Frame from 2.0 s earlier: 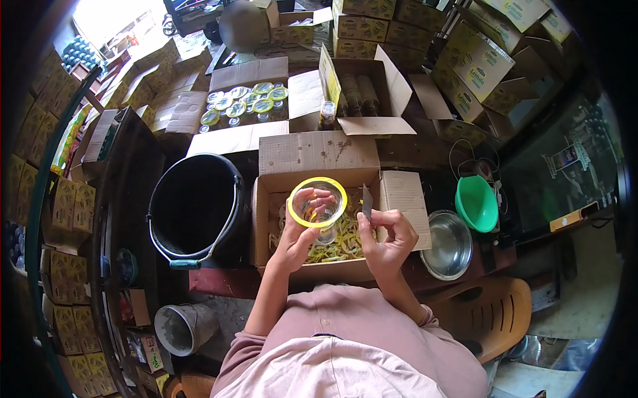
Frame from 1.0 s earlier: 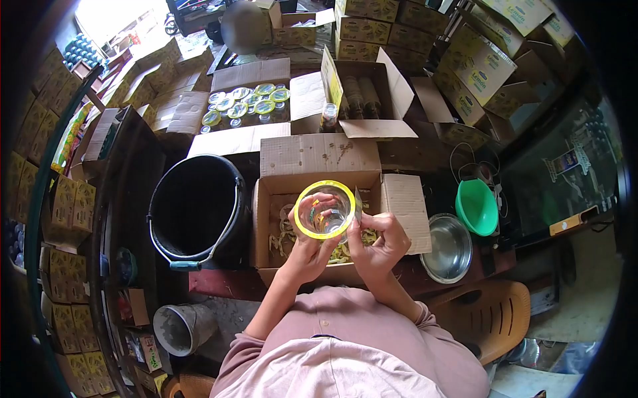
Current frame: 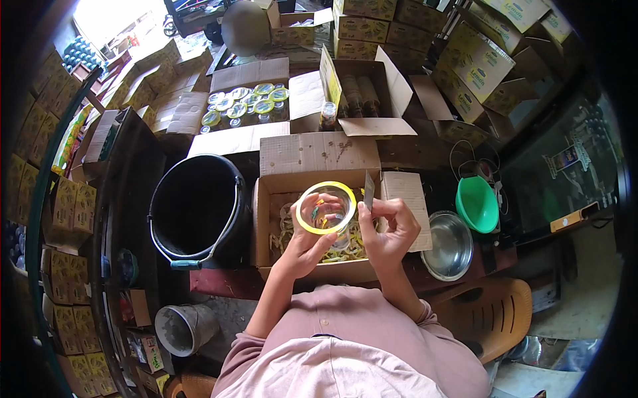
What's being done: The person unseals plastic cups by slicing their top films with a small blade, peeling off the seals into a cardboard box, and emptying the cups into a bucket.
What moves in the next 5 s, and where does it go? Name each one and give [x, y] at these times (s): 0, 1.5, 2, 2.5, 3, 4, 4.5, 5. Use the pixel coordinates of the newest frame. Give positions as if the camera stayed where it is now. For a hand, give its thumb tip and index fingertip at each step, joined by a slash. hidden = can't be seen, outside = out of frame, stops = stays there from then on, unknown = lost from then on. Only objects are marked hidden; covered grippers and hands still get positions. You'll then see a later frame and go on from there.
small metal blade: [369, 191] [360, 205] [369, 201] [362, 199] [359, 203] [359, 197] [361, 198] [352, 205]
clear plastic cup with yellow rim: [328, 212] [331, 218] [327, 216] [330, 219] [322, 210] [335, 221] [312, 217] [309, 209]
left hand: [338, 235]/[317, 194] [339, 242]/[322, 206] [328, 238]/[321, 194] [340, 244]/[329, 201] [332, 229]/[314, 191] [343, 245]/[330, 203] [305, 224]/[307, 191] [326, 229]/[298, 190]
right hand: [361, 206]/[370, 207] [359, 219]/[366, 214] [364, 217]/[371, 218] [357, 217]/[364, 214] [353, 218]/[363, 219] [360, 210]/[367, 207] [360, 211]/[365, 194] [347, 218]/[357, 206]

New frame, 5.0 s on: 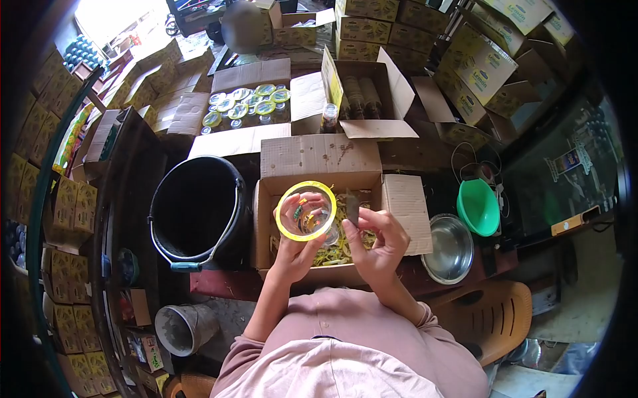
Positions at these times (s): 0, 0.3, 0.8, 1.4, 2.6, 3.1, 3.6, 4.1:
small metal blade: [352, 210] [348, 209] [354, 195] [359, 200] [369, 194] [362, 211] [359, 230] [355, 228]
clear plastic cup with yellow rim: [309, 214] [314, 215] [325, 220] [327, 224] [308, 225] [312, 223] [266, 215] [202, 202]
left hand: [326, 234]/[298, 195] [333, 238]/[304, 198] [337, 241]/[315, 204] [336, 248]/[322, 206] [325, 244]/[308, 196] [328, 243]/[302, 199] [284, 229]/[251, 199] [186, 212]/[195, 194]
right hand: [347, 224]/[357, 212] [345, 221]/[352, 210] [352, 214]/[358, 201] [356, 218]/[362, 206] [367, 206]/[374, 192] [365, 217]/[362, 207] [359, 235]/[357, 226] [358, 232]/[354, 223]

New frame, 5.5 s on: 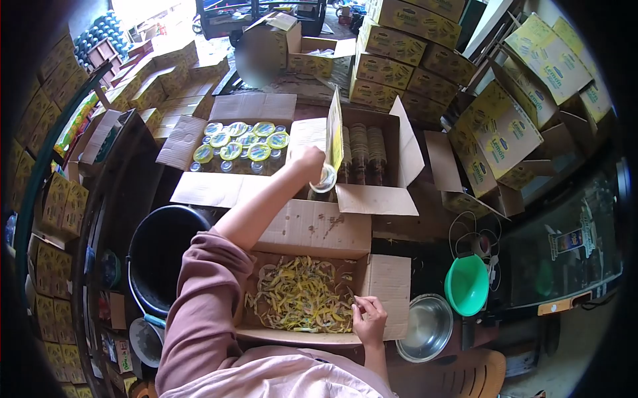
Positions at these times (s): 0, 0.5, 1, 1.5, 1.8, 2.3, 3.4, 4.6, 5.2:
small metal blade: [353, 298] [354, 289] [354, 287] [339, 284] [331, 278] [331, 276] [308, 311] [415, 315] [423, 330]
plastic cup with lemon film lid: [257, 167] [257, 167] [257, 167] [257, 167] [256, 166] [253, 163] [122, 267] [158, 267] [155, 265]
left hand: [311, 183]/[314, 169] [326, 185]/[328, 181] [322, 192]/[326, 182] [282, 149]/[272, 133] [268, 173]/[242, 153] [257, 165]/[247, 150] [132, 280]/[134, 251] [164, 264]/[153, 254] [162, 261]/[149, 251]
right hand: [356, 306]/[356, 299] [355, 298]/[355, 290] [356, 296]/[356, 287] [343, 290]/[342, 282] [334, 285]/[333, 276] [335, 285]/[333, 276] [304, 317]/[310, 304] [411, 321]/[417, 316] [427, 333]/[426, 325]

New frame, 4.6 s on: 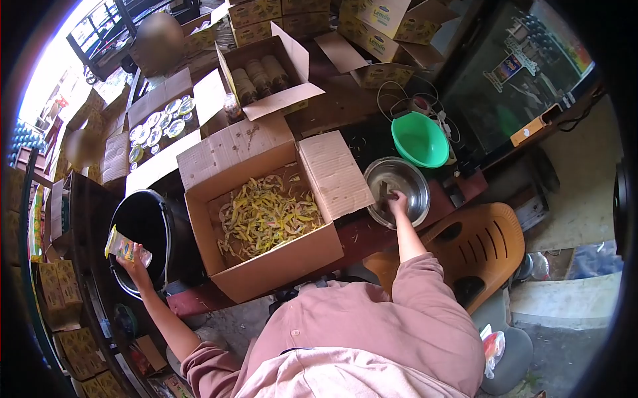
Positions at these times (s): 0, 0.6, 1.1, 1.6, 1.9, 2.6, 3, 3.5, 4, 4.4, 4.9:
small metal blade: [386, 191] [396, 195] [399, 183] [408, 182] [351, 176] [130, 213] [105, 247] [108, 253] [111, 252] [114, 253] [119, 247]
left hand: [133, 245]/[124, 244] [132, 245]/[121, 246] [131, 249]/[117, 251] [132, 247]/[119, 246] [125, 247]/[117, 246] [145, 249]/[138, 240] [135, 250]/[119, 240] stops
right hand: [385, 197]/[389, 191] [402, 197]/[396, 189] [405, 198]/[405, 176] [407, 184]/[425, 177] [350, 172]/[354, 164] [137, 221]/[136, 212] [113, 245]/[106, 243] [117, 247]/[109, 251] [120, 247]/[112, 251] [123, 249]/[117, 250] [129, 237]/[121, 243]

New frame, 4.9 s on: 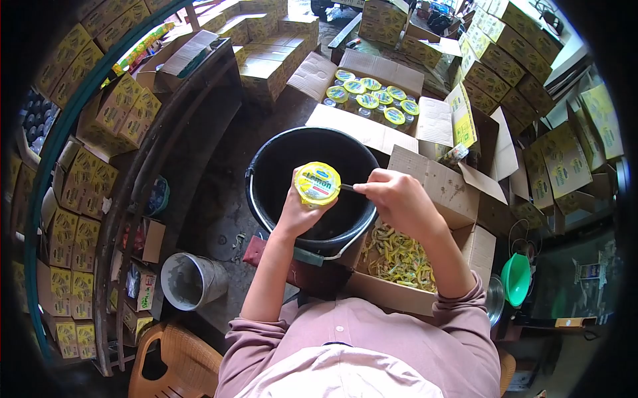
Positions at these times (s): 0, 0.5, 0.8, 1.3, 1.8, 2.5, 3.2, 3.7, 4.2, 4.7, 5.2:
small metal blade: [347, 188] [329, 174] [316, 178] [313, 181] [317, 192] [450, 275] [467, 299] [464, 299] [461, 297] stops
plastic cup with lemon film lid: [317, 185] [315, 189] [315, 190] [313, 189] [313, 188] [297, 201] [297, 193] stops
left hand: [336, 201]/[318, 170] [333, 198]/[304, 174] [329, 197]/[301, 174] [329, 197]/[301, 174] [329, 199]/[300, 173] [311, 200]/[320, 182] [314, 199]/[315, 193] stops
right hand: [376, 195]/[359, 189] [351, 183]/[337, 174] [335, 188]/[324, 177] [334, 193]/[322, 185] [342, 201]/[331, 196] [453, 285]/[456, 274] [466, 306]/[472, 292] [463, 305]/[468, 292] stops

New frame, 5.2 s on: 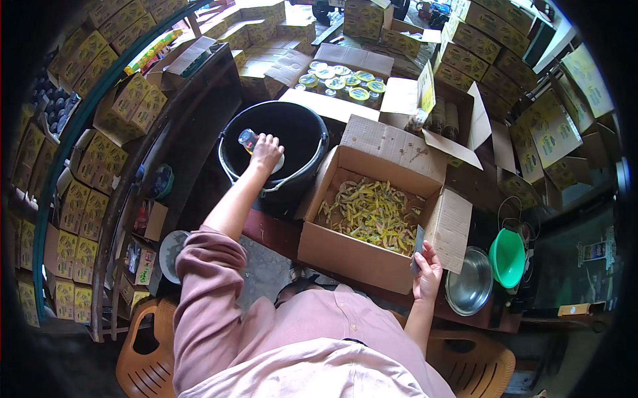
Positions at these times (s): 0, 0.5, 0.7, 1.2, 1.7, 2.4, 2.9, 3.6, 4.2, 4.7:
small metal blade: [418, 248] [413, 226] [416, 220] stops
plastic cup with lemon film lid: [259, 149] [247, 123] [250, 123] [262, 141] [264, 148] [264, 157] [264, 171] [268, 164] [274, 163] [255, 162]
left hand: [272, 154]/[275, 150] [251, 143]/[258, 123] [263, 138]/[252, 126] [250, 148]/[259, 129] [262, 158]/[257, 140] [272, 162]/[264, 155] [277, 172]/[262, 171] [279, 166]/[265, 168] [286, 164]/[279, 162] [260, 167]/[255, 156]
right hand: [416, 255]/[423, 242] [412, 234]/[418, 219] [415, 229]/[420, 214] stops

